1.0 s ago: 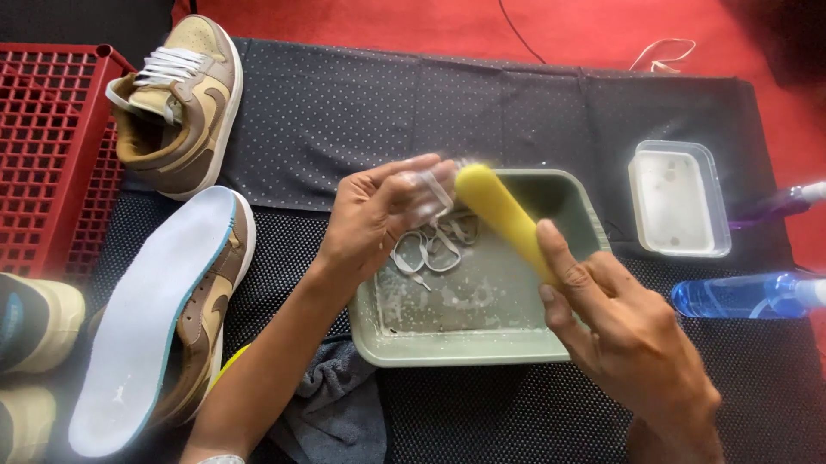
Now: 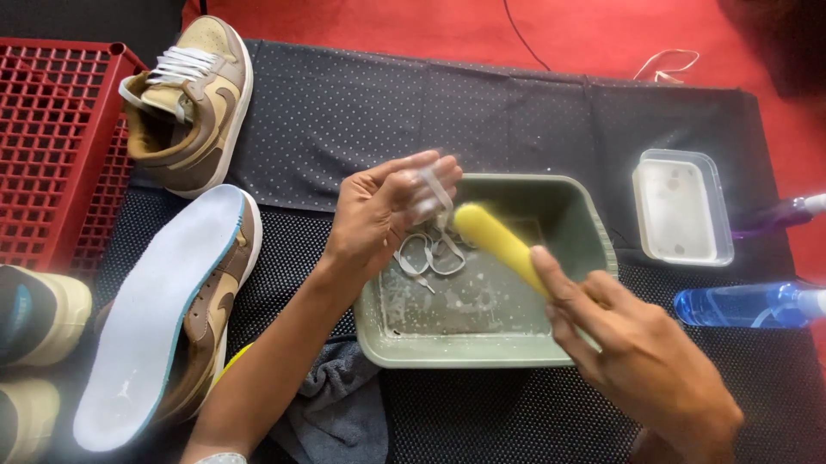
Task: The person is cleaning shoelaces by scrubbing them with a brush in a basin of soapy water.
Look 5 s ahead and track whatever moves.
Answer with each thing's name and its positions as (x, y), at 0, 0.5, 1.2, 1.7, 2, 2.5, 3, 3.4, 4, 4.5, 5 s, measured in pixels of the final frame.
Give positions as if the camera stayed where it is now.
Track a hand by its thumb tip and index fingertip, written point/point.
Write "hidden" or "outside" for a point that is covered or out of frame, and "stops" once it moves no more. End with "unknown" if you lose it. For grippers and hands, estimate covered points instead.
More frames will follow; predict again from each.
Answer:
yellow scrub brush: (511, 251) (505, 250) (532, 226) (511, 244) (484, 227) (504, 223) (517, 223) (504, 242) (524, 241) (512, 263) (491, 254)
left hand: (420, 172)/(439, 157) (423, 175)/(441, 159) (435, 181)/(452, 166) (417, 170)/(437, 154) (438, 187)/(449, 171) (430, 178)/(440, 153) (422, 173)/(432, 155) (422, 174)/(437, 156) (435, 186)/(450, 168) (422, 176)/(439, 161) (426, 182)/(442, 167)
right hand: (550, 316)/(539, 251) (540, 319)/(530, 251) (561, 299)/(562, 238) (557, 312)/(546, 256) (526, 283)/(523, 232) (543, 284)/(545, 232) (550, 289)/(550, 234) (546, 307)/(535, 248) (564, 305)/(556, 252) (556, 322)/(540, 265) (540, 316)/(523, 259)

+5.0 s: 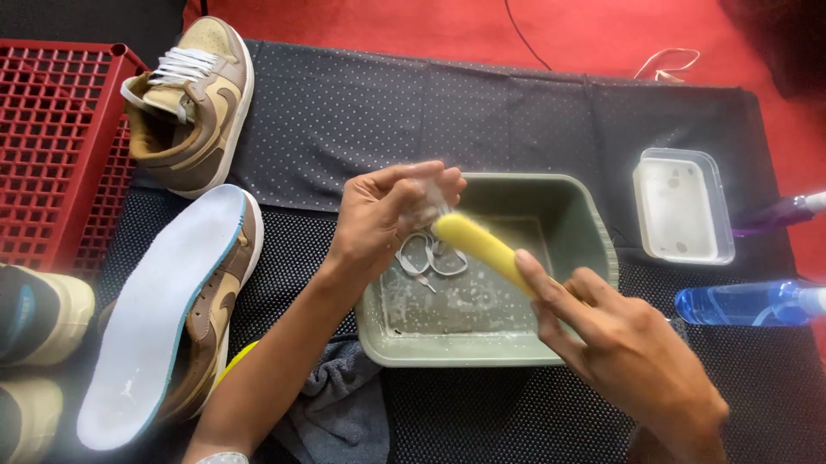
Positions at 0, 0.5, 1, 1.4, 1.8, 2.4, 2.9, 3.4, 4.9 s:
yellow scrub brush: (490, 253) (491, 245) (489, 232) (494, 221) (520, 236) (515, 239) (520, 240) (515, 246) (627, 263)
left hand: (425, 181)/(441, 166) (432, 186)/(449, 170) (441, 189)/(457, 174) (446, 195)/(461, 180) (433, 182)/(447, 168) (429, 178)/(442, 165) (427, 177)/(441, 165) (432, 184)/(448, 167) (460, 213)/(469, 180)
right hand: (540, 314)/(523, 257) (538, 309)/(521, 252) (532, 291)/(522, 238) (541, 278)/(537, 229) (562, 300)/(553, 246) (555, 295)/(553, 243) (558, 301)/(553, 245) (558, 311)/(551, 251) (652, 312)/(665, 252)

